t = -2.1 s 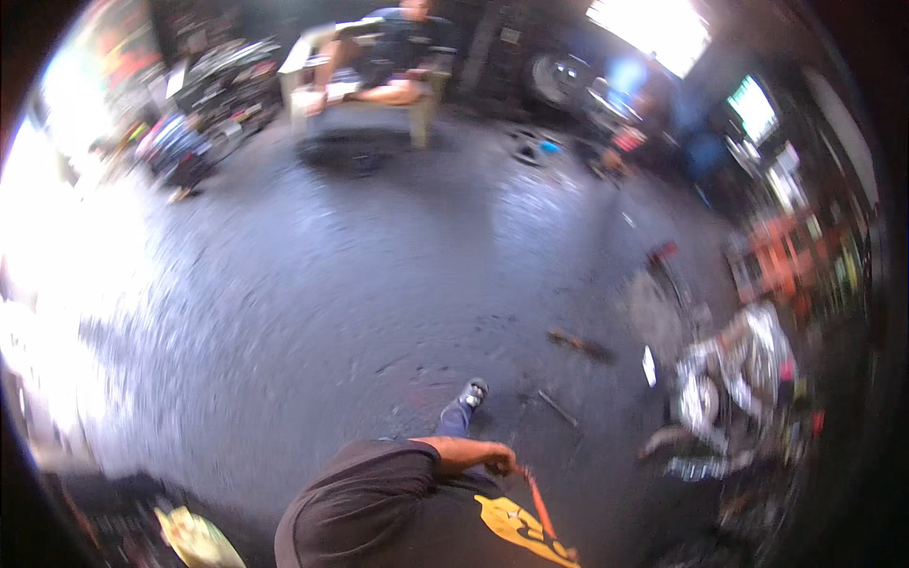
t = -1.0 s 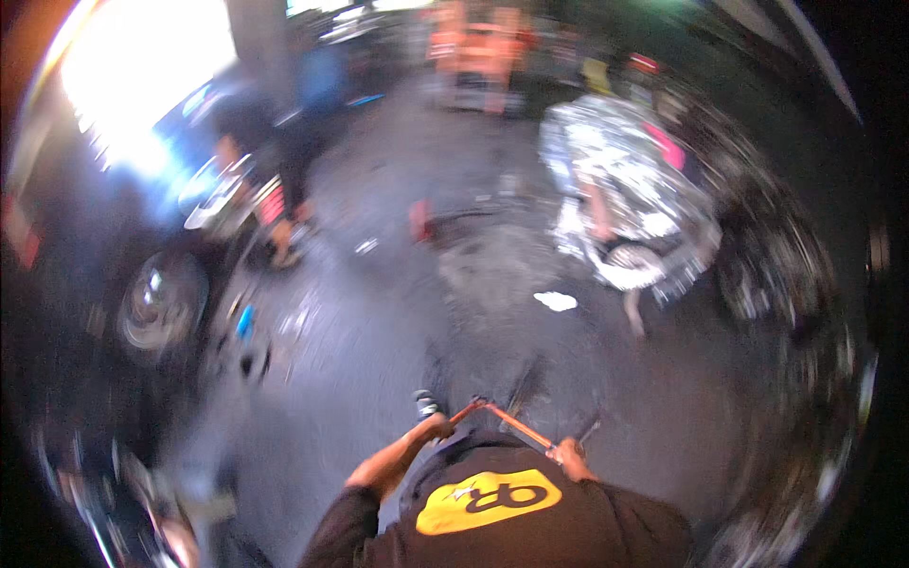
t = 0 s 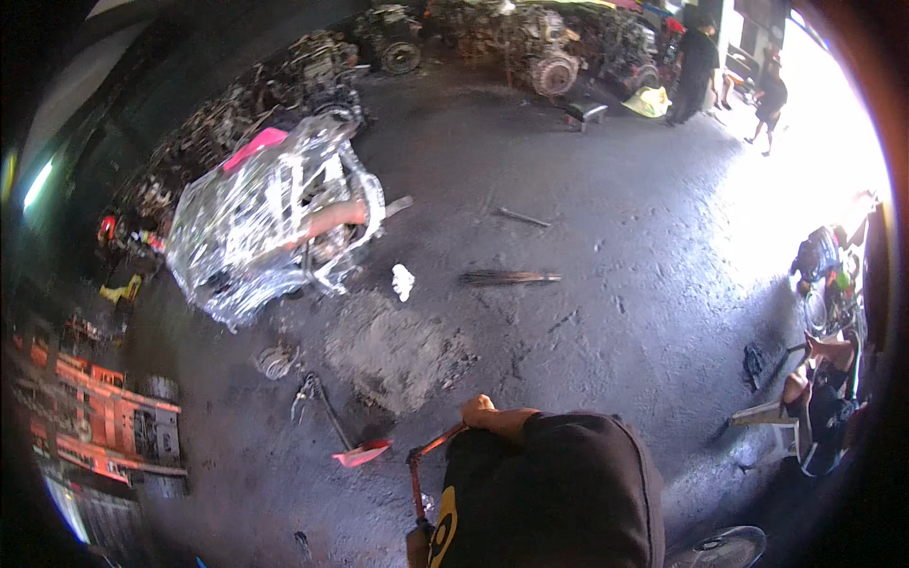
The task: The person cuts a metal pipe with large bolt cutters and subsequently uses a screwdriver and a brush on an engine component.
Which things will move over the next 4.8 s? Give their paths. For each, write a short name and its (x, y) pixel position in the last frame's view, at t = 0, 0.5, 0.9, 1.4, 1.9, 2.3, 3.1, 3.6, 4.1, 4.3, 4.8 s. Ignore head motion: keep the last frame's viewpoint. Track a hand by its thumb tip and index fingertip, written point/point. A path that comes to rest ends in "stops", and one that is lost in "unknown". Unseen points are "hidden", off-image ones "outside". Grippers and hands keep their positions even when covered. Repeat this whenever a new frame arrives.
large orange-handled bolt cutters: (422, 453) (309, 542) outside hidden hidden hidden hidden hidden hidden hidden hidden
left hand: (385, 479)/(396, 490) outside outside unknown
right hand: (469, 420)/(471, 417) (348, 490)/(347, 482) (261, 528)/(258, 522) outside unknown

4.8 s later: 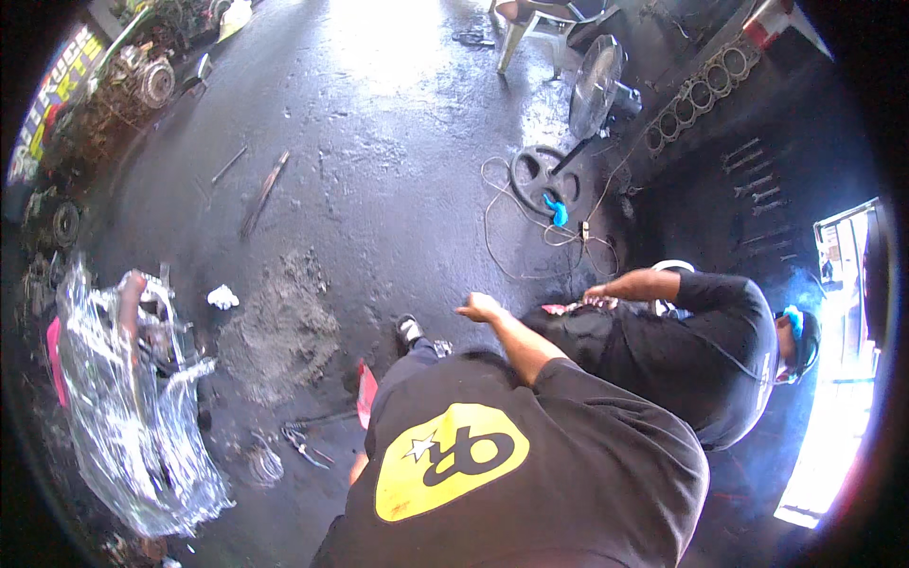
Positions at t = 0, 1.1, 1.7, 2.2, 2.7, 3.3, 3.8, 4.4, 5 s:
small dark metal ring: hidden hidden hidden (258, 6) (230, 10) (205, 15) (211, 20) (163, 35) (147, 41)
left hand: (366, 432)/(365, 430) (263, 161)/(261, 169) (232, 65)/(232, 70) (210, 84)/(213, 87) (184, 54)/(185, 56) (190, 57)/(192, 59) (139, 51)/(140, 56) (122, 61)/(122, 65) (124, 56)/(122, 61)
right hand: (452, 312)/(471, 313) (349, 54)/(354, 57) (316, 50)/(322, 55) (255, 7)/(258, 8) (258, 18)/(261, 21) (203, 16)/(205, 17) (208, 22)/(211, 23) (162, 35)/(163, 36) (145, 41)/(147, 44)

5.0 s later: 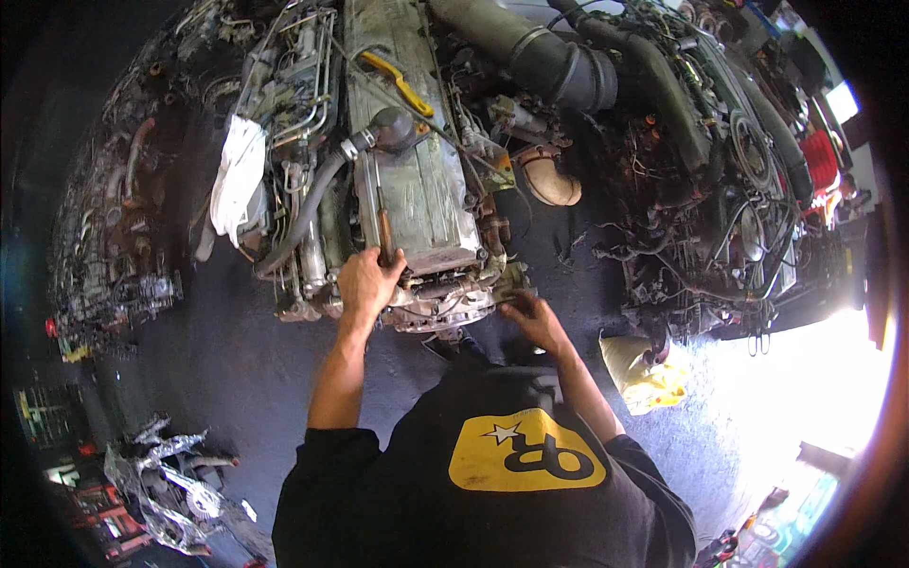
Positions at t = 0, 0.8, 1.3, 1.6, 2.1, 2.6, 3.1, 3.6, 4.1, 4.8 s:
long screwdriver-like tool with a brown handle: (384, 220) (480, 312) (502, 354) (478, 370) (470, 353) (471, 346) stops
small dark metal ring: (518, 302) (498, 379) (493, 314) (475, 328) (468, 311) (465, 306) (466, 303) stops
left hand: (400, 251)/(378, 260) (506, 387)/(505, 397) (515, 326)/(500, 313) (493, 333)/(472, 330) (493, 314)/(472, 314) (490, 306)/(469, 308) (491, 309)/(472, 310) (494, 304)/(474, 306) stops
right hand: (506, 311)/(508, 300) (494, 359)/(485, 345) (521, 401)/(511, 383) (496, 425)/(495, 394) (481, 414)/(489, 384) (481, 408)/(486, 380) (481, 410)/(486, 382) (486, 407)/(487, 378) stops

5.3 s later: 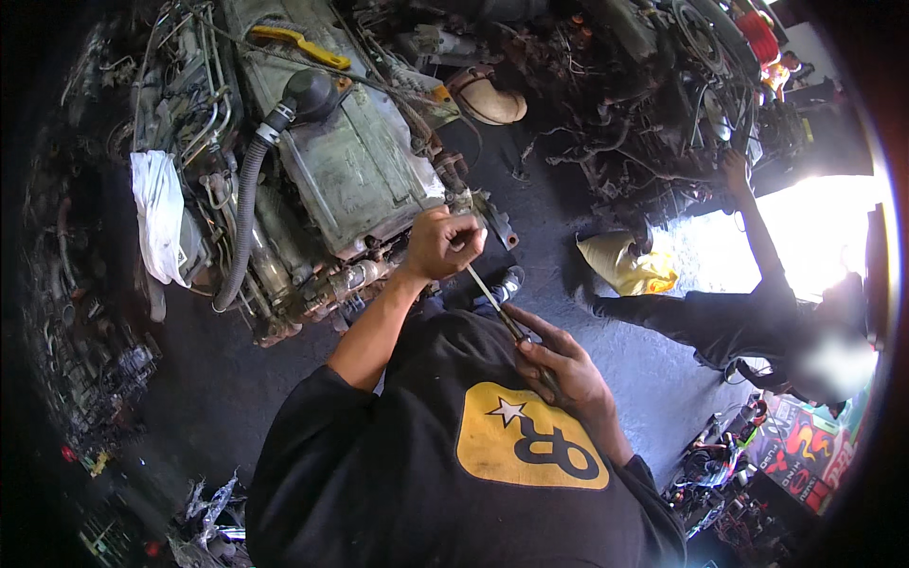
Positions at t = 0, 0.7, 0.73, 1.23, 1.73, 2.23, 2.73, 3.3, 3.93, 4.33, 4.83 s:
long screwdriver-like tool with a brown handle: (484, 290) (472, 270) (474, 272) (465, 270) (464, 268) (451, 236) (467, 259) (477, 262) (466, 229) (459, 235) (457, 223)
small dark metal ring: (457, 241) (442, 205) (446, 214) hidden hidden hidden (455, 220) (452, 218) (447, 188) (444, 169) (431, 159)
left hand: (486, 236)/(467, 244) (470, 200)/(452, 210) (472, 205)/(453, 214) (455, 195)/(441, 212) (446, 184)/(437, 209) (438, 161)/(426, 188) (456, 190)/(449, 214) (464, 193)/(452, 216) (454, 154)/(445, 183) (447, 151)/(432, 179) (449, 148)/(435, 177)
right hand: (525, 344)/(510, 311) (506, 316)/(489, 281) (509, 318)/(491, 283) (491, 305)/(475, 271) (491, 299)/(473, 266) (485, 277)/(465, 245) (509, 296)/(488, 266) (518, 302)/(498, 272) (505, 267)/(483, 238) (490, 268)/(472, 240) (493, 259)/(471, 234)

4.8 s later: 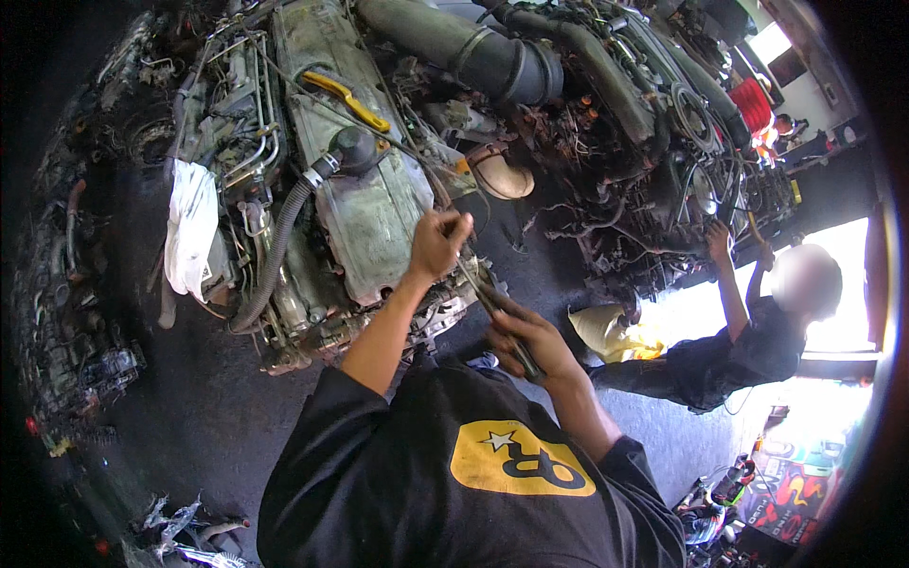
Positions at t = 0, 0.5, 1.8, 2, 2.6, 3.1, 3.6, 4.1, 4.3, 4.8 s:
long screwdriver-like tool with a brown handle: (473, 285) (482, 302) (481, 306) (470, 291) (500, 316) (489, 331) (491, 345) (486, 334) (489, 346) (494, 347)
small dark metal ring: (454, 227) (463, 233) (465, 234) (450, 229) (481, 262) (474, 278) (476, 301) (469, 281) (468, 294) (479, 295)
left hand: (471, 220)/(455, 243) (475, 230)/(461, 250) (476, 232)/(460, 252) (471, 222)/(455, 244) (504, 252)/(485, 270) (495, 272)/(476, 288) (493, 286)/(476, 298) (489, 276)/(474, 290) (491, 282)/(474, 295) (499, 288)/(481, 300)
right hand: (502, 318)/(483, 296) (507, 327)/(487, 304) (502, 329)/(482, 305) (495, 317)/(477, 293) (530, 346)/(511, 321) (521, 370)/(506, 346) (520, 377)/(503, 355) (516, 371)/(498, 348) (514, 374)/(497, 352) (520, 383)/(504, 360)

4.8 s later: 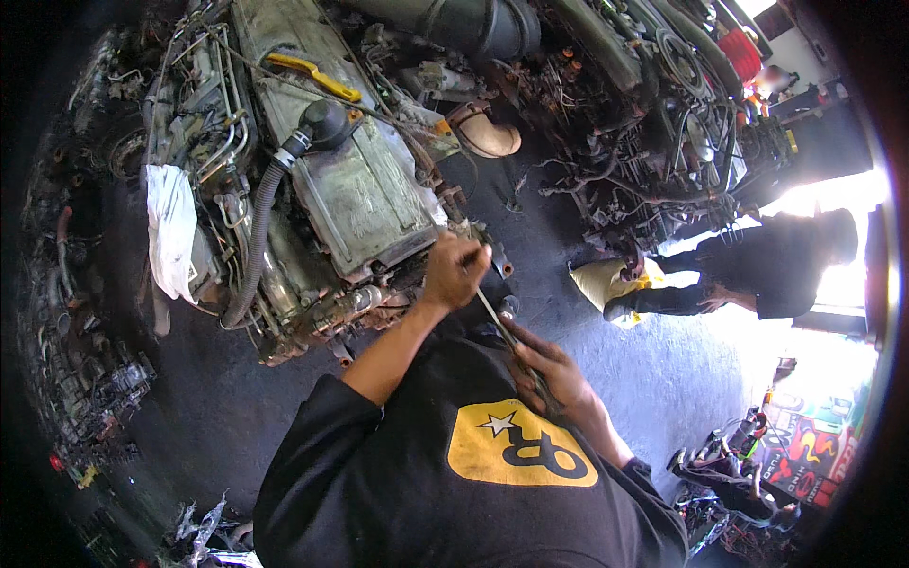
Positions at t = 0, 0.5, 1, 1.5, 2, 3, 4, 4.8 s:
long screwdriver-like tool with a brown handle: (491, 312) (497, 311) (496, 312) (509, 319) (503, 327) (484, 346) (483, 336) (478, 337)
small dark metal ring: (470, 258) (468, 257) (468, 260) (485, 268) (470, 276) (465, 296) (462, 293) (458, 293)
left hand: (490, 249)/(472, 264) (490, 249)/(475, 264) (488, 244)/(475, 257) (506, 258)/(489, 273) (488, 264)/(470, 281) (480, 283)/(463, 297) stops
right hand: (522, 349)/(503, 325) (529, 344)/(508, 322) (528, 339)/(505, 318) (546, 352)/(522, 330) (557, 383)/(537, 340) (510, 398)/(506, 368) (523, 403)/(518, 371) (515, 398)/(510, 373)

